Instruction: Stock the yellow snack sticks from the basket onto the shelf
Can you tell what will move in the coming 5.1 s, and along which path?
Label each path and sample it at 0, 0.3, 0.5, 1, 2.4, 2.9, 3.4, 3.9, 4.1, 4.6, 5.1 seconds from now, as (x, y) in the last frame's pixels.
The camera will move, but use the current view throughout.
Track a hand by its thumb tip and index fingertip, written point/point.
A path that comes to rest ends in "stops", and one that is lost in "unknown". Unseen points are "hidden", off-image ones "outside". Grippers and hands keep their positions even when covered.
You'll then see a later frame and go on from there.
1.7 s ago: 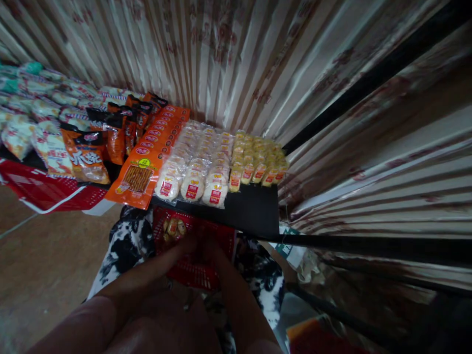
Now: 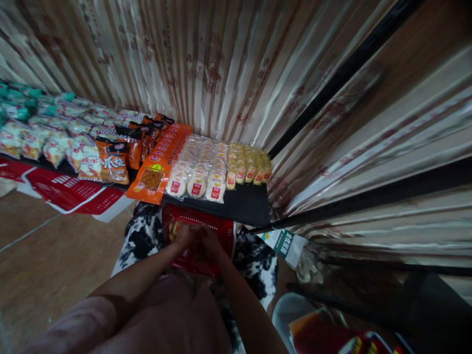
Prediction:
yellow snack stick with red label: hidden (200, 234) (200, 232) (211, 233) (221, 219) (232, 210) (243, 199) (250, 180) (247, 179) (242, 177) (243, 176)

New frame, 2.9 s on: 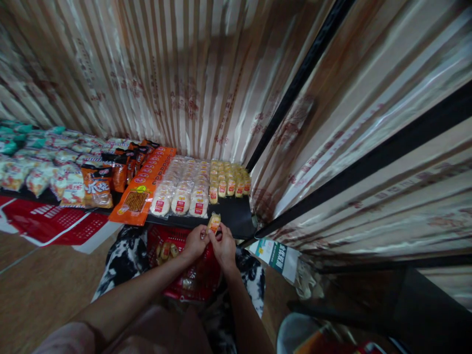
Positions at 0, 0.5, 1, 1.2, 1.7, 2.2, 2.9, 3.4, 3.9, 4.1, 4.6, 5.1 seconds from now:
yellow snack stick with red label: (214, 223) (223, 212) (229, 194) (226, 193) (222, 192) (222, 191) hidden hidden hidden hidden hidden hidden
left hand: (211, 235)/(209, 235) (213, 227)/(217, 217) (221, 214)/(224, 208) (220, 210)/(223, 205) (220, 208)/(222, 203) (218, 207)/(224, 201) (227, 188)/(228, 181) (228, 187)/(228, 180) (236, 187)/(239, 181) (232, 190)/(236, 183) (231, 191)/(236, 182) (238, 192)/(242, 184)
right hand: (212, 230)/(218, 223) (221, 216)/(225, 212) (228, 197)/(233, 192) (225, 196)/(230, 190) (222, 195)/(227, 189) (226, 195)/(229, 192) (228, 200)/(225, 196) (228, 200)/(229, 188) (230, 197)/(234, 187) (229, 198)/(234, 187) (238, 195)/(244, 184) (239, 196)/(240, 185)

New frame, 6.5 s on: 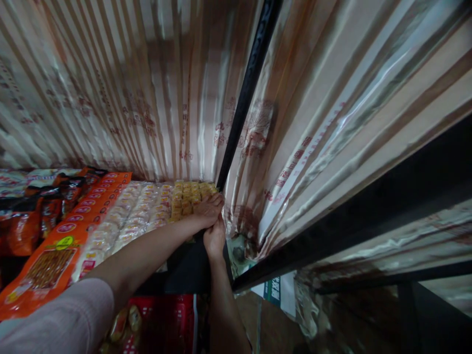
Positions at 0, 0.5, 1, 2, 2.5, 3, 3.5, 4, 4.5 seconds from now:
right hand: (213, 226)/(214, 211) (214, 218)/(217, 207) (219, 212)/(218, 206) (221, 205)/(219, 199) (221, 200)/(217, 196) (214, 199)/(217, 194) stops

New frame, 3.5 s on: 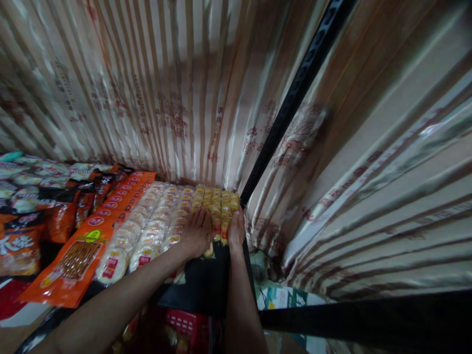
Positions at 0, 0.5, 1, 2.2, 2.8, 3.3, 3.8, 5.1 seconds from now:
left hand: (213, 232)/(209, 215) (221, 219)/(218, 204) (221, 222)/(218, 206) (222, 223)/(220, 207) (222, 224)/(219, 207) (222, 223)/(219, 207) (221, 223)/(219, 208) (204, 278)/(204, 251)
right hand: (238, 212)/(240, 205) (237, 209)/(242, 205) (237, 209)/(239, 203) (241, 206)/(241, 203) (246, 209)/(242, 205) (235, 231)/(245, 226) (228, 234)/(240, 224) (208, 251)/(212, 242)

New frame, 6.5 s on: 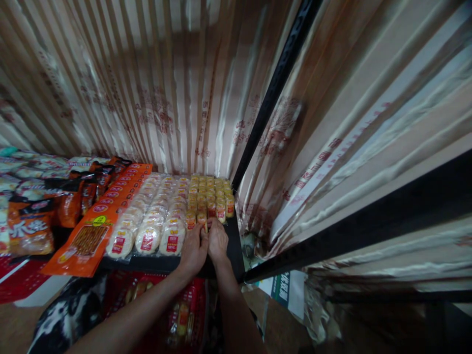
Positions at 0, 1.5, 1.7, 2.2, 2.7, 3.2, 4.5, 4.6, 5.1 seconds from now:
left hand: (204, 236)/(205, 224) (226, 196)/(227, 191) (231, 201)/(233, 197) (235, 205)/(235, 203) (231, 204)/(231, 202) (207, 205)/(212, 204) (195, 242)/(198, 226) (195, 241)/(199, 225) (209, 237)/(214, 221)
right hand: (207, 228)/(206, 224) (216, 225)/(216, 215) (213, 224)/(213, 217) (214, 227)/(212, 224) (215, 226)/(212, 223) (215, 222)/(211, 221) (197, 226)/(198, 222) (201, 223)/(203, 218) (217, 220)/(218, 218)

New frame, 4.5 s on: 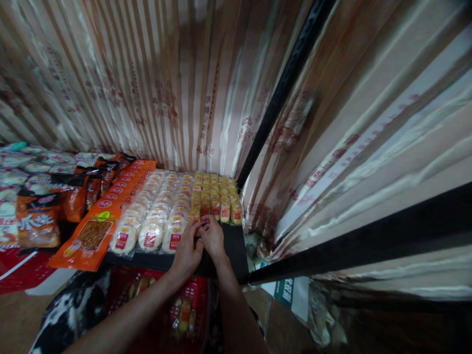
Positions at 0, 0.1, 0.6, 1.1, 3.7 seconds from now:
left hand: (198, 240)/(201, 224) (199, 239)/(203, 224) (213, 236)/(218, 219) (212, 236)/(218, 221) unknown
right hand: (200, 225)/(201, 220) (205, 221)/(207, 217) (221, 219)/(222, 217) (223, 218)/(223, 217) (140, 324)/(135, 328)

